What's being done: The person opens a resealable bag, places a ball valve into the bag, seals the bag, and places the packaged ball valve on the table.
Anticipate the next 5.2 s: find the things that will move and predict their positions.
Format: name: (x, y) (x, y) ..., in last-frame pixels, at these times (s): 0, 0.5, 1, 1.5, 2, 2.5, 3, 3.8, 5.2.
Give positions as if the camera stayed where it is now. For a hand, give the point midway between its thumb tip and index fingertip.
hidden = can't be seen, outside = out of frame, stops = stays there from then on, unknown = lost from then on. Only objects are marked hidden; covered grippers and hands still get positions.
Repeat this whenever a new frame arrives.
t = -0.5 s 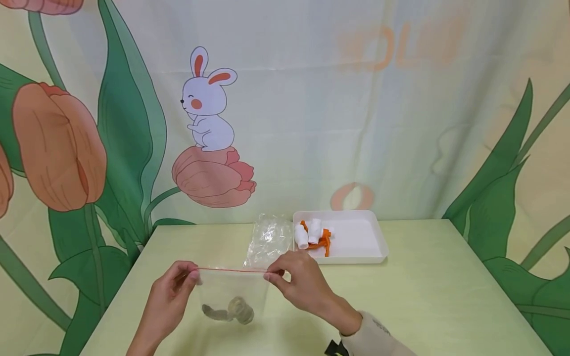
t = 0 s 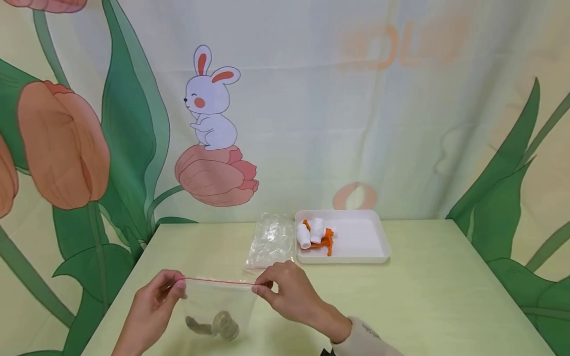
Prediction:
clear zip bag with metal valve inside: (216, 310) (214, 308) (226, 301) (226, 296) (223, 290) (225, 288) (226, 280) stops
left hand: (192, 269) (193, 269) (197, 261) (197, 254) (193, 248) (194, 248) (199, 249) (237, 248) (275, 249)
right hand: (252, 277) (251, 273) (255, 264) (269, 265) (280, 265) (289, 266) (293, 266) (305, 257) (302, 262)

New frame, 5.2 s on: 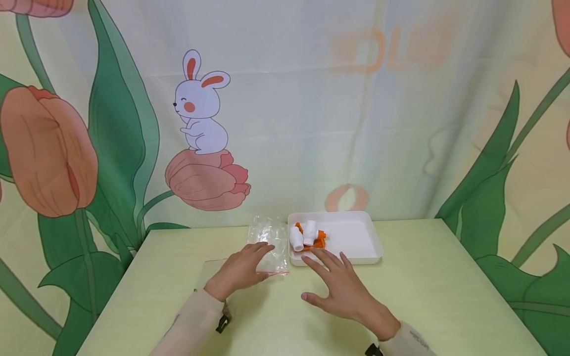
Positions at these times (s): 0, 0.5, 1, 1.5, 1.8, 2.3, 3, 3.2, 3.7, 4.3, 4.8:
clear zip bag with red seal strip: (269, 241) (269, 241) (269, 241) (270, 243) (270, 243) (272, 241) (278, 237) (283, 234) (289, 231) (295, 231) (306, 233)
left hand: (268, 252) (265, 255) (263, 259) (262, 258) (267, 256) (276, 253) (283, 244) (286, 239) (291, 232) (285, 231) (277, 233)
right hand: (295, 264) (283, 259) (277, 259) (279, 257) (280, 258) (280, 253) (292, 240) (295, 235) (303, 230) (318, 230) (326, 232)

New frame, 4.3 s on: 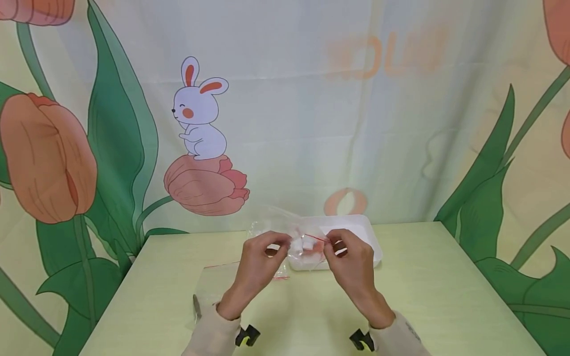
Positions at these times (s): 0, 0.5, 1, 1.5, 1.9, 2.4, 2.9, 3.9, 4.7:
clear zip bag with red seal strip: (292, 235) (303, 236) (301, 242) (293, 251) (285, 251) (280, 255) (277, 259) (276, 261) (276, 264)
left hand: (284, 235) (276, 237) (278, 242) (275, 242) (267, 241) (264, 243) (261, 246) (262, 248) (262, 251)
right hand: (317, 234) (324, 236) (322, 242) (310, 245) (315, 235) (313, 238) (312, 237) (311, 239) (311, 252)

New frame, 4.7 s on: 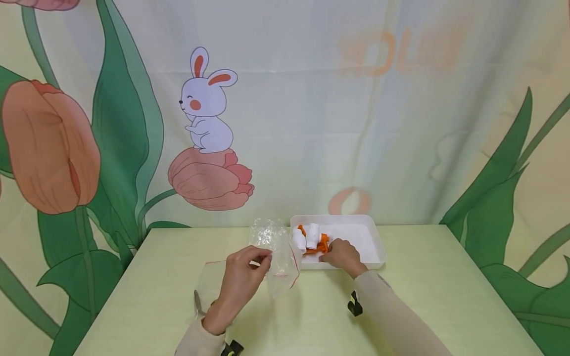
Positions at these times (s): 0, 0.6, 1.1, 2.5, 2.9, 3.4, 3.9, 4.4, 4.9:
clear zip bag with red seal strip: (281, 261) (282, 262) (281, 261) (284, 255) (285, 253) (288, 252) (291, 255) (295, 257) (300, 258)
white ball valve with orange handle: (314, 235) (316, 237) (323, 233) (335, 218) (338, 215) (326, 226) (317, 240) (315, 248) (313, 253)
left hand: (267, 247) (268, 247) (267, 247) (271, 239) (271, 236) (274, 233) (279, 231) (282, 231) (287, 233)
right hand: (314, 250) (324, 240) (327, 227) (343, 204) (347, 201) (338, 208) (325, 219) (317, 226) (310, 233)

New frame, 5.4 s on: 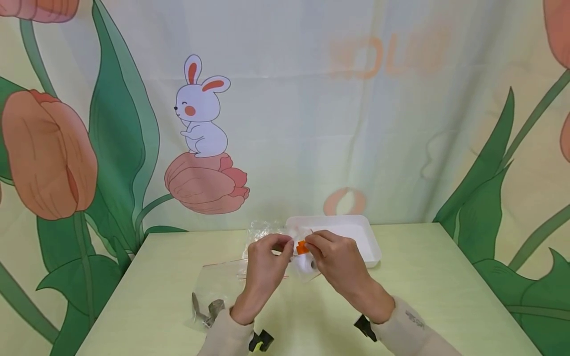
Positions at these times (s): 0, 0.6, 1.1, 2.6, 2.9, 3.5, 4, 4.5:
white ball valve with orange handle: (305, 258) (304, 260) (304, 263) (293, 279) (292, 278) (288, 276) stops
left hand: (287, 235) (289, 236) (292, 238) (285, 233) (282, 231) (277, 226) stops
right hand: (298, 238) (302, 240) (297, 241) (298, 236) (301, 235) (300, 253) (298, 253) (301, 249)

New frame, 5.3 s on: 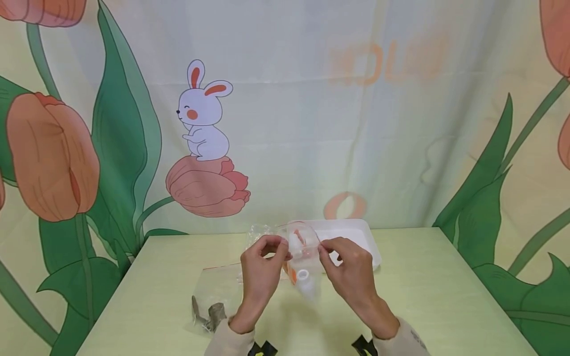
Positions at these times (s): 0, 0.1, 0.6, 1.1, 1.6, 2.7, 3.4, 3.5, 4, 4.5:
clear zip bag with red seal strip: (302, 264) (304, 264) (312, 267) (312, 270) (313, 275) (310, 280) stops
white ball valve with orange handle: (304, 281) (307, 282) (321, 285) (320, 288) (318, 293) (317, 298) stops
left hand: (281, 235) (282, 235) (281, 235) (295, 233) (304, 239) (304, 246) (300, 246) (299, 247) (295, 248) (293, 248)

